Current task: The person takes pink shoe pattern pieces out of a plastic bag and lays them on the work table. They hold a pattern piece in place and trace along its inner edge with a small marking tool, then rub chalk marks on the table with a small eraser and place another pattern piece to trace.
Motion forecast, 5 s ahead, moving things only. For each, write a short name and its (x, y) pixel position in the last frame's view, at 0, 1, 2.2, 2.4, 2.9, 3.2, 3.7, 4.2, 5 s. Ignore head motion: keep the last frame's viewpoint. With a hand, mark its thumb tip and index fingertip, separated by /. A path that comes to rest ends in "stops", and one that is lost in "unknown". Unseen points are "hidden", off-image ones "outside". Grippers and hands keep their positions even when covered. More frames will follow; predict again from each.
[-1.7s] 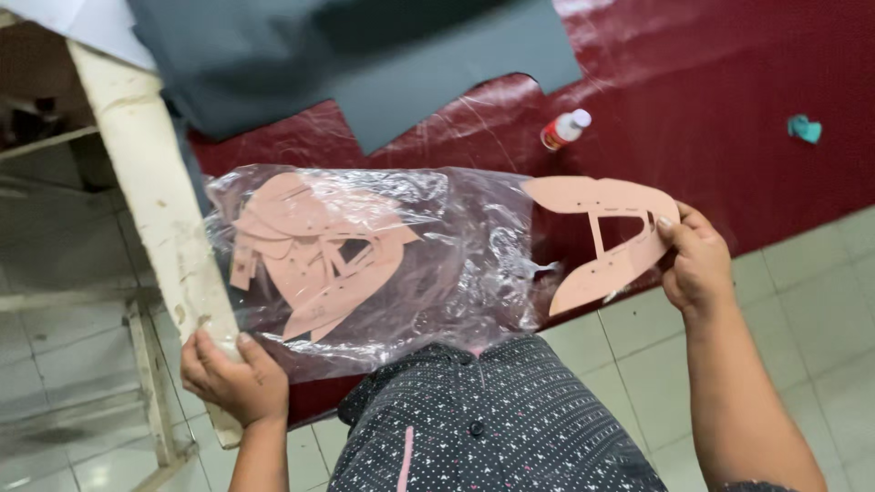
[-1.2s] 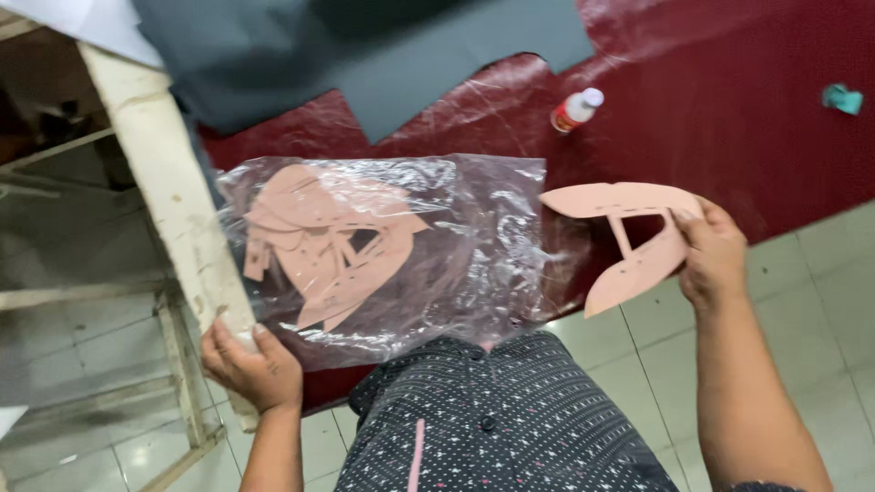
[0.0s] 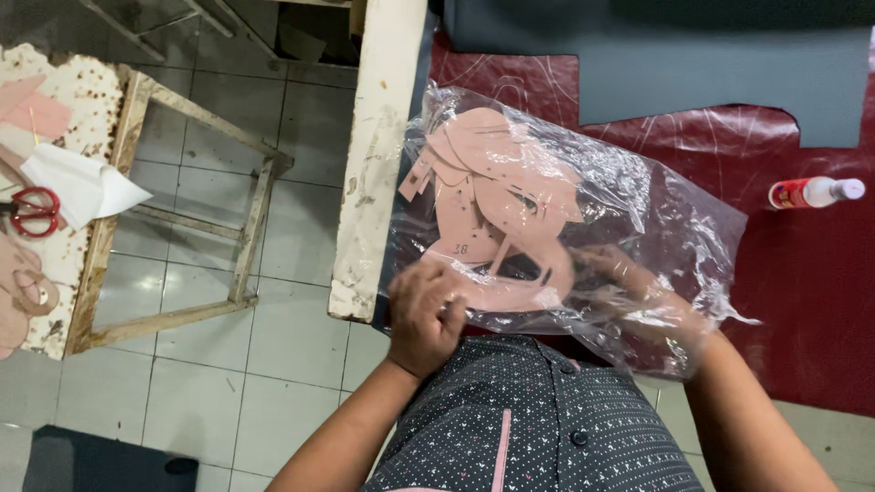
pink U-shaped shoe pattern piece: (522, 253) (517, 258) (496, 253) (496, 253) (496, 253) (496, 253) (496, 253) (496, 253) hidden
pink U-shaped shoe pattern piece marked 39: (465, 225) (467, 241) hidden hidden (680, 296) (865, 329) outside stops
clear plastic bag of pink pattern pieces: (547, 230) (553, 233) (538, 226) (537, 225) (527, 226) (527, 235) (538, 230) (530, 226) (510, 240)
left hand: (463, 296)/(457, 280) (438, 298)/(428, 256) (444, 299)/(432, 257) (442, 299)/(430, 258) (444, 297)/(429, 258) (450, 253)/(442, 222) (603, 341)/(610, 328) (413, 447)/(436, 432) (451, 312)/(454, 264)
right hand: (578, 305)/(565, 255) (587, 288)/(594, 274) (545, 251)/(558, 242) (541, 259)/(561, 254) (740, 331)/(726, 326) outside/(860, 371) (556, 291)/(544, 253) (435, 162)/(405, 147) (400, 160)/(403, 149)

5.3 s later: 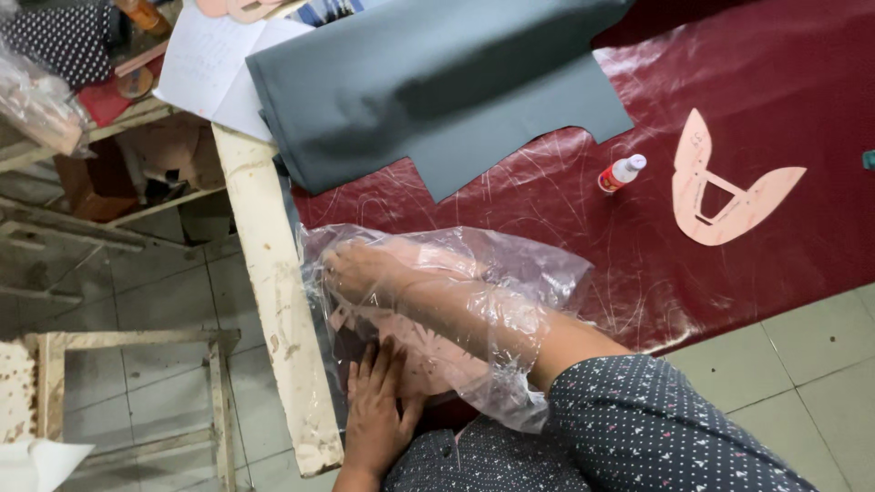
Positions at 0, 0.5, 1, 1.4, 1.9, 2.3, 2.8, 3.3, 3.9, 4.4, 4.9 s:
pink U-shaped shoe pattern piece marked 39: (720, 191) (720, 191) (720, 191) (720, 191) (720, 191) (720, 191) (720, 191) (720, 191) (720, 191) (710, 207) (737, 217)
clear plastic bag of pink pattern pieces: (444, 317) (439, 318) (421, 307) (406, 308) stops
thin yellow marking tool: hidden (334, 272) (615, 342) hidden hidden hidden hidden (847, 182) outside outside hidden
small teal eraser: (868, 160) (868, 160) (868, 160) (868, 160) (868, 160) (868, 160) (868, 160) (856, 152) outside stops
left hand: (418, 394)/(399, 347) (418, 391)/(389, 346) (391, 365)/(362, 329) (490, 373)/(486, 348) outside outside outside outside outside (747, 262)/(704, 236) (781, 307)/(749, 266)
right hand: (325, 286)/(324, 276) (353, 280)/(350, 266) (614, 356)/(616, 341) (755, 458)/(762, 474) outside outside outside (858, 187)/(836, 159) outside outside outside

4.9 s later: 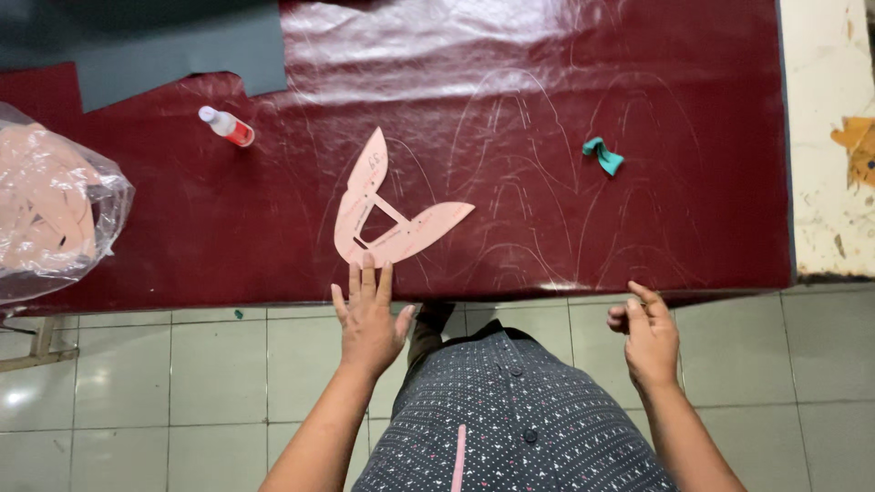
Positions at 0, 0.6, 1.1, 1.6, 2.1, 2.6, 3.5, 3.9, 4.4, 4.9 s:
pink U-shaped shoe pattern piece marked 39: (387, 212) (380, 213) (373, 216) (384, 202) (388, 203) (388, 202) (361, 213) stops
thin yellow marking tool: hidden hidden hidden (554, 378) hidden hidden hidden (419, 236) (372, 230) (371, 229)
large maroon leather sheet: (403, 157) (403, 157) (454, 183) (438, 240) (444, 267) (434, 223) (393, 163) (393, 163) (359, 168) (361, 195)
left hand: (412, 308)/(385, 261) (400, 329)/(380, 264) (390, 331)/(373, 264) (384, 321)/(382, 251) (390, 323)/(390, 244) (417, 310)/(385, 243) (385, 311)/(358, 278) (201, 358)/(202, 349) (103, 303)/(94, 275) (211, 393)/(220, 388)
right hand: (633, 297)/(628, 283) (560, 301)/(559, 292) (541, 268)/(538, 266) (542, 364)/(537, 384) (572, 411)/(565, 444) (570, 414)/(557, 434) (468, 275)/(467, 258) (400, 244)/(401, 220) (356, 229)/(376, 228) (359, 228)/(376, 228)

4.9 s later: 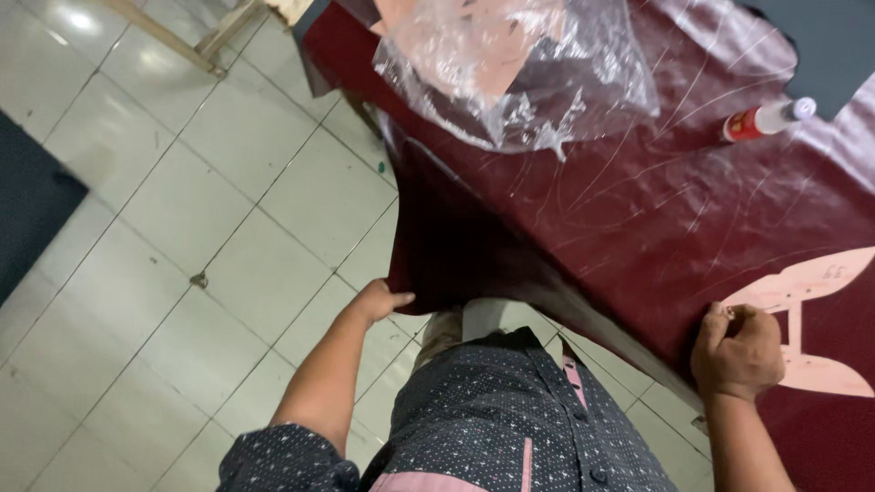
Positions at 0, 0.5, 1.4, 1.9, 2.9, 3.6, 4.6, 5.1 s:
thin yellow marking tool: (727, 313) (724, 303) (731, 307) hidden hidden outside outside outside
large maroon leather sheet: (684, 232) (641, 233) (659, 227) (710, 238) (694, 195) stops
gray-blue leather sheet: (827, 41) (827, 41) (827, 41) (827, 41) (827, 41) outside outside outside
left hand: (422, 291)/(419, 284) (344, 319)/(349, 302) (339, 306)/(341, 294) (372, 287)/(371, 281) (564, 201)/(581, 165) (555, 208)/(571, 179) (539, 222)/(555, 192) (540, 222)/(556, 191)
right hand: (717, 302)/(732, 316) (717, 299)/(730, 303) (719, 292)/(733, 301) (649, 268)/(661, 255) (725, 162)/(725, 144) (836, 25)/outside outside outside

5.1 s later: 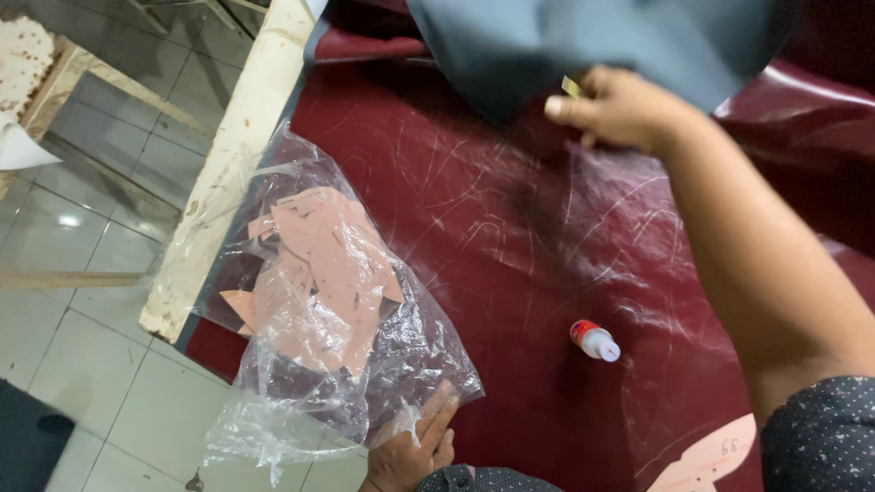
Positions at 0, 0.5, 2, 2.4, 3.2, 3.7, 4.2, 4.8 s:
pink U-shaped shoe pattern piece marked 39: (708, 462) (708, 462) outside outside (758, 491) (754, 489) (752, 486) outside
thin yellow marking tool: (571, 87) hidden hidden hidden hidden outside stops
gray-blue leather sheet: (602, 41) (740, 4) hidden hidden outside stops
left hand: (446, 434)/(450, 401) (446, 435)/(449, 400) (453, 418)/(460, 386) (453, 418)/(460, 386) (456, 416)/(462, 383) (452, 409)/(458, 380) stops
right hand: (539, 96)/(566, 99) (576, 5)/(587, 16) outside outside outside outside stops

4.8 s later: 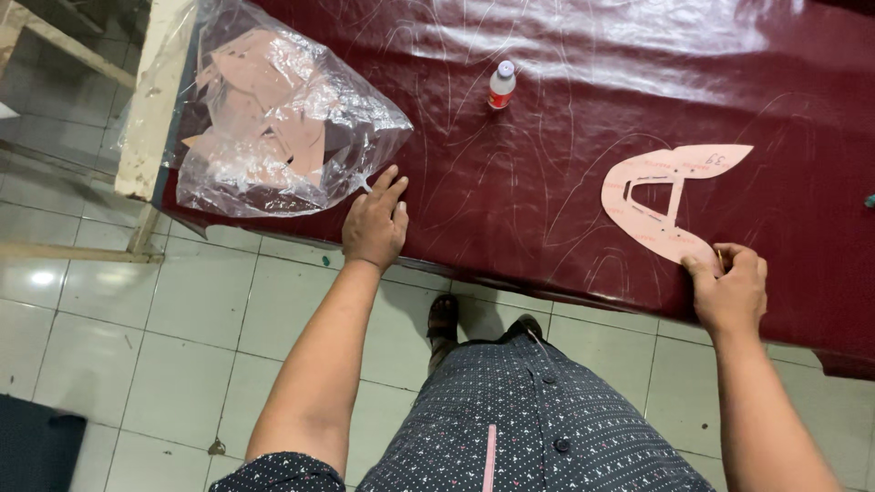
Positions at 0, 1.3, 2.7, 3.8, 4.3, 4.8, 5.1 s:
pink U-shaped shoe pattern piece marked 39: (669, 201) (778, 269) (646, 121) stops
thin yellow marking tool: (720, 260) (759, 327) (703, 187) (710, 191) stops
left hand: (405, 203)/(406, 175) (401, 211)/(399, 182) (571, 154)/(581, 137) (558, 154)/(580, 137) (574, 159)/(583, 137) (568, 154)/(584, 137) (567, 154)/(583, 137)
right hand: (683, 251)/(721, 240) (729, 314)/(727, 307) (696, 200)/(697, 169) (700, 206)/(703, 181) stops

